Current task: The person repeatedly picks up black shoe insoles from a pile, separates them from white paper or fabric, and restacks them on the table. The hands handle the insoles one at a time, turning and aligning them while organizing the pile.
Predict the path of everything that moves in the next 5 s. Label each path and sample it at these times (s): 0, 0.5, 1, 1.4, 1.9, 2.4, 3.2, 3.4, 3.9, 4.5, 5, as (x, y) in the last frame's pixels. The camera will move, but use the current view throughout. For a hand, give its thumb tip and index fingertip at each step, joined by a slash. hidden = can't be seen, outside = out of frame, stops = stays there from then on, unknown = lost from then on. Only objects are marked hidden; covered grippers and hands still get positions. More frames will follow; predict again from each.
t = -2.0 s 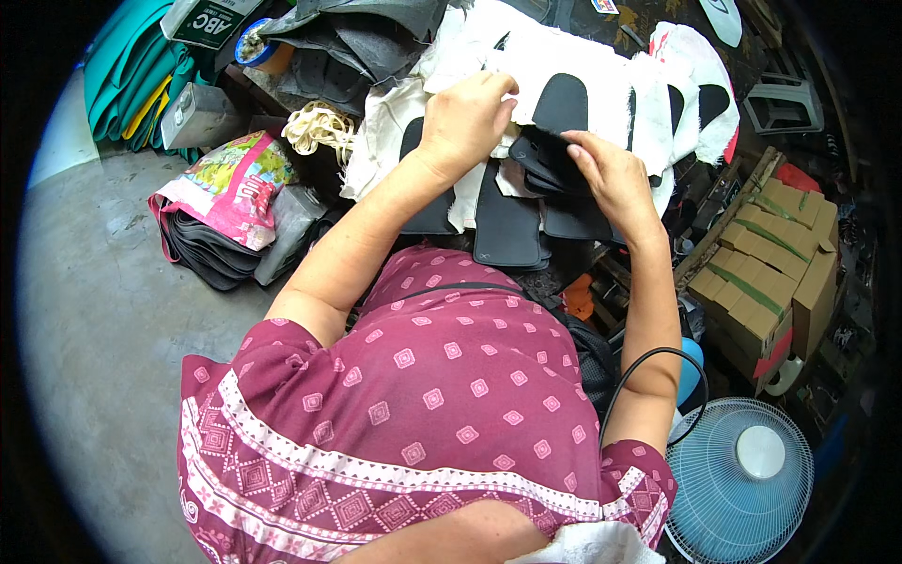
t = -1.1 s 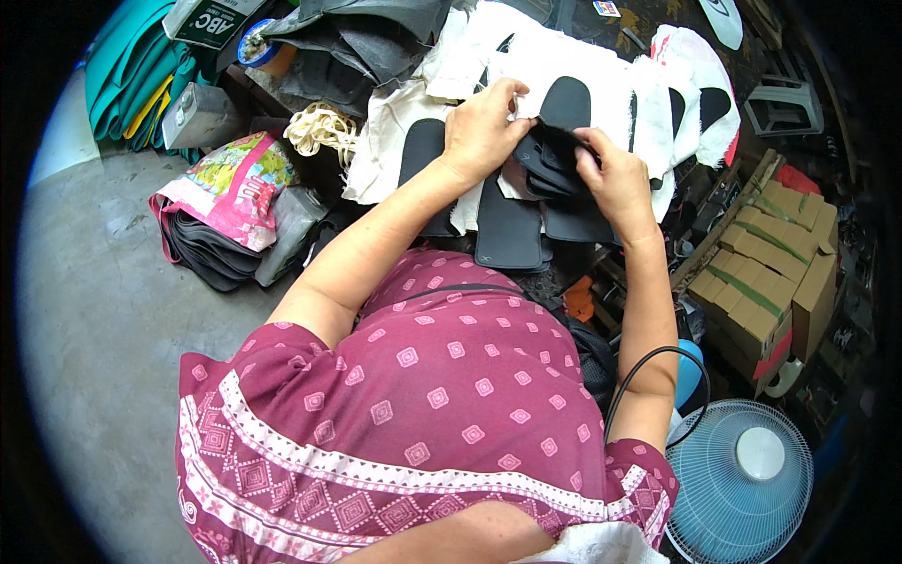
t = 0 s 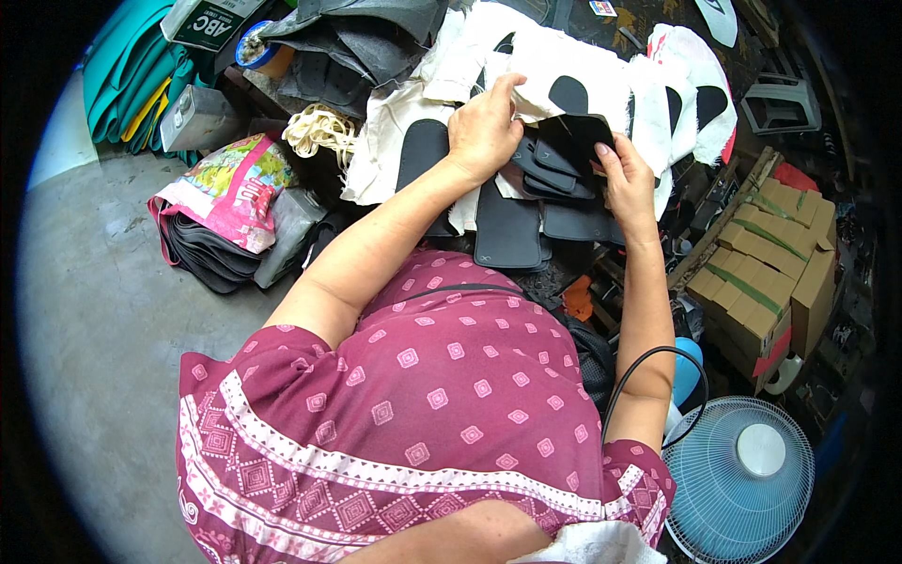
black insole with white fabric: (572, 124) (636, 124) (596, 99) (575, 115) (575, 117) (575, 116) (577, 112) (579, 112) (579, 115) (636, 94) (570, 118)
bunch of black insoles with white fabric: (545, 169) (545, 169) (545, 169) (545, 169) (545, 169) (545, 169) (545, 169) (545, 169) (545, 169) (569, 130) (552, 183)
left hand: (515, 121)/(519, 80) (522, 120)/(520, 79) (511, 114)/(514, 87) (499, 104)/(494, 87) (524, 107)/(512, 102) (536, 104)/(529, 107) (513, 118)/(517, 112) (506, 112)/(506, 109) (513, 108)/(510, 103) (538, 170)/(528, 146) (533, 170)/(525, 145)
right hand: (599, 143)/(594, 135) (656, 148)/(646, 135) (606, 155)/(604, 129) (579, 163)/(574, 140) (579, 170)/(572, 142) (582, 167)/(576, 141) (585, 155)/(584, 139) (586, 156)/(585, 139) (597, 151)/(595, 138) (639, 148)/(646, 126) (584, 180)/(589, 149)

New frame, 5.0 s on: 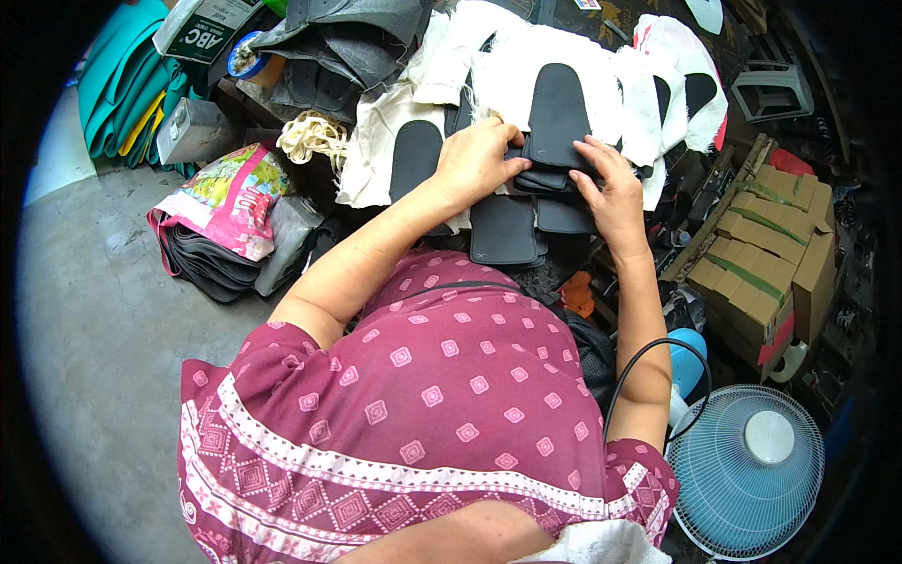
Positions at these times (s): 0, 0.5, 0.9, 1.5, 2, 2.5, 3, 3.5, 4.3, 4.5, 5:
black insole with white fabric: (558, 113) (558, 112) (573, 92) (564, 101) (567, 105) (598, 93) (567, 113) (573, 106) (601, 109) (626, 115) (604, 125)
bunch of black insoles with white fabric: (544, 178) (544, 179) (547, 135) (530, 154) (546, 165) (556, 139) (546, 170) (559, 162) (562, 140) (569, 133) (565, 138)
left hand: (524, 167)/(516, 142) (519, 163)/(516, 140) (506, 155)/(506, 128) (499, 152)/(507, 126) (515, 131)/(523, 110) (515, 167)/(515, 163) (521, 165)/(520, 147) (533, 160)/(526, 142) (523, 150)/(517, 140) (537, 155)/(528, 137) (549, 152)/(536, 132)
right hand: (576, 173)/(579, 143) (567, 175)/(576, 149) (602, 140)/(600, 134) (560, 165)/(576, 139) (573, 152)/(578, 127) (606, 152)/(611, 117) (573, 174)/(579, 141) (593, 157)/(590, 140) (612, 137)/(618, 125) (636, 140)/(645, 131) (614, 156)/(619, 147)

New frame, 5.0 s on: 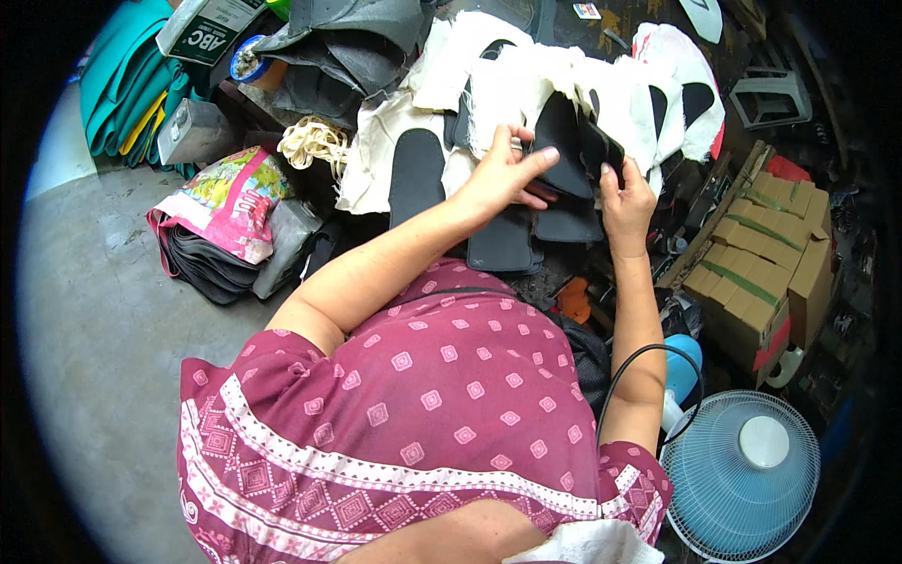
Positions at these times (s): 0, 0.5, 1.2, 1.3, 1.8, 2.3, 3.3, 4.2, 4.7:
black insole with white fabric: (600, 134) (692, 150) (712, 158) (709, 156) (725, 181) (717, 179) (733, 157) (725, 143) (489, 166)
bunch of black insoles with white fabric: (561, 148) (610, 28) (520, 39) stops
black insole with white fabric: hidden (539, 153) (539, 153) (544, 127) (591, 1) (545, 23) hidden (540, 12) (540, 12)
black insole with white fabric: hidden hidden hidden hidden (485, 98) (485, 98) (545, 57) (503, 120) (449, 228)
left hand: (546, 161)/(533, 141) (553, 51)/(553, 9) (540, 111)/(541, 67) (544, 201)/(568, 156) outside (537, 66)/(546, 47) (477, 93)/(490, 76) (455, 166)/(469, 128) (461, 175)/(460, 152)
right hand: (610, 165)/(615, 156) (710, 187)/(707, 181) (728, 200)/(728, 191) (727, 199)/(727, 190) (741, 223)/(736, 218) (734, 222)/(730, 222) (746, 201)/(747, 191) (728, 184)/(724, 187) (524, 206)/(526, 187)

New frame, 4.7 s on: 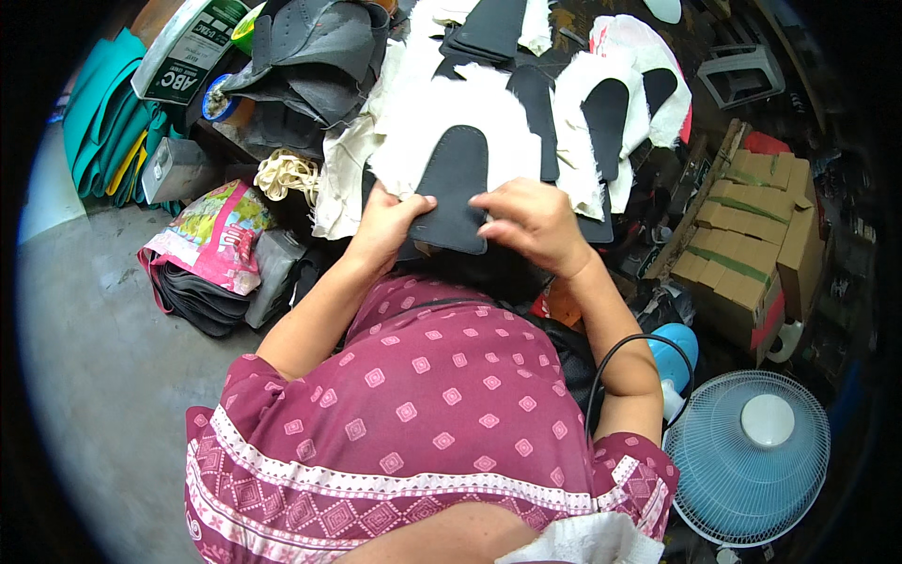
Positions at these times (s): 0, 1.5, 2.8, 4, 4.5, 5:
black insole with white fabric: (454, 180) (407, 181) hidden hidden hidden hidden
black insole with white fabric: (658, 87) (671, 95) (407, 180) (403, 183) (323, 147) (330, 158)
black insole with white fabric: hidden hidden (658, 46) (550, 37) stops
left hand: (428, 192)/(426, 169) (385, 205)/(376, 178) (395, 205)/(393, 188) (385, 212)/(369, 170) (318, 172)/(301, 154) (326, 184)/(307, 160)
right hand: (491, 216)/(491, 197) (673, 125)/(680, 115) (685, 94)/(682, 85) (593, 112)/(589, 95) (531, 178)/(531, 133) (480, 188)/(471, 132)

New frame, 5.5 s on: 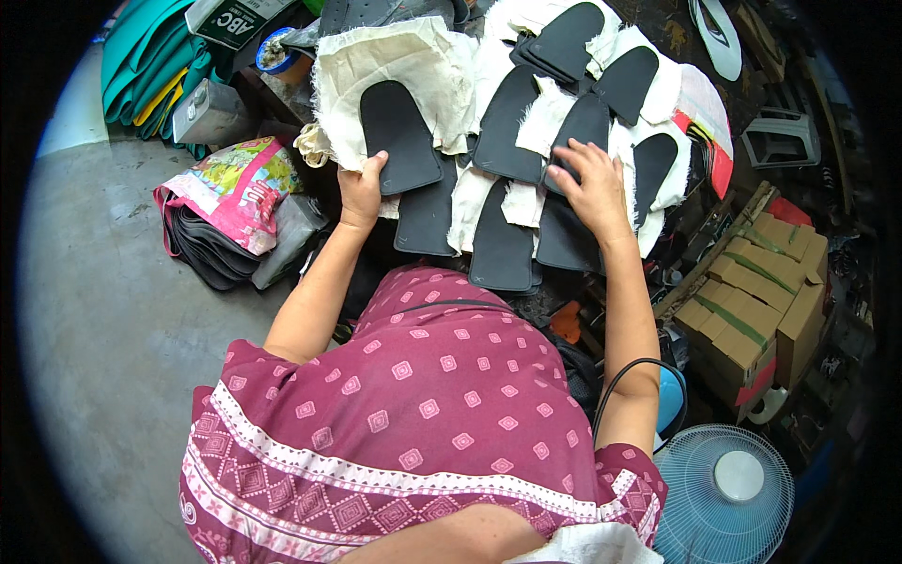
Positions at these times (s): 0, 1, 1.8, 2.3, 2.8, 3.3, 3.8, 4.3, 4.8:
black insole with white fabric: (397, 134) (403, 132) (403, 133) (400, 131) (391, 131) (379, 132) (380, 132) (382, 132) (392, 129)
black insole with white fabric: (507, 124) (507, 124) (647, 96) (595, 148) stops
black insole with white fabric: hidden hidden (503, 98) (503, 98) (503, 98) (504, 99) (534, 103) (613, 17) (570, 38)
left hand: (384, 154)/(375, 138) (389, 152)/(374, 133) (390, 154)/(374, 133) (385, 152)/(377, 139) (366, 149)/(365, 138) (352, 147)/(369, 143) (354, 148)/(371, 143) (355, 148)/(372, 143) (365, 149)/(365, 141)
right hand: (545, 174)/(557, 145) (523, 170)/(531, 130) (642, 162)/(650, 143) (510, 161)/(510, 126) (513, 143)/(511, 127) (480, 158)/(507, 113) (545, 118)/(546, 115) (595, 53)/(603, 35) (577, 127)/(574, 107)

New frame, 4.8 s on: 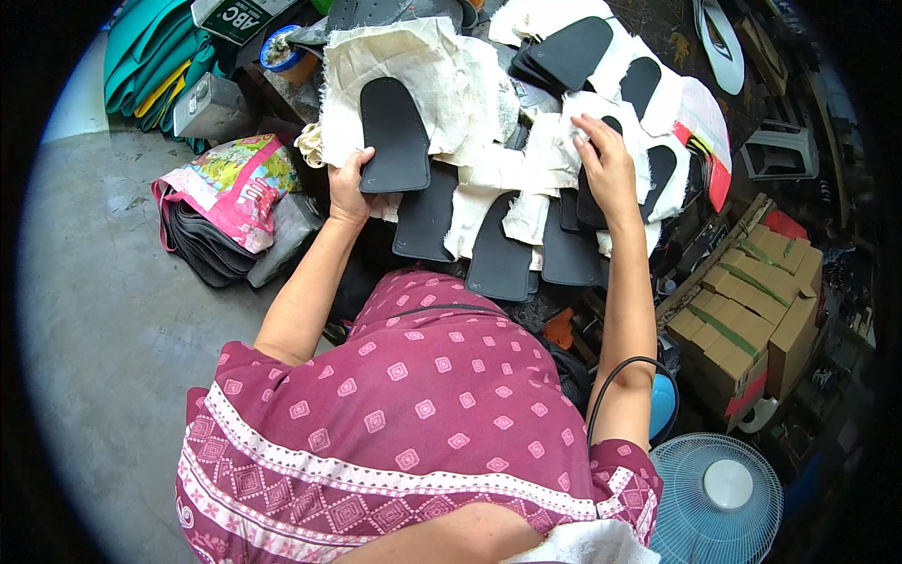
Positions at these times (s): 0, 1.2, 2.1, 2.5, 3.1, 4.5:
black insole with white fabric: (393, 133) (548, 153) (637, 124) (574, 153) (577, 150) (647, 158)
left hand: (366, 152)/(366, 143) (526, 151)/(519, 139) (519, 174)/(505, 113) (506, 176)/(504, 115) (508, 181)/(511, 118) (473, 261)/(478, 243)
right hand: (579, 138)/(576, 118) (607, 184)/(620, 161) (620, 175)/(631, 152) (560, 204)/(572, 168) (566, 202)/(575, 177) (646, 192)/(655, 169)

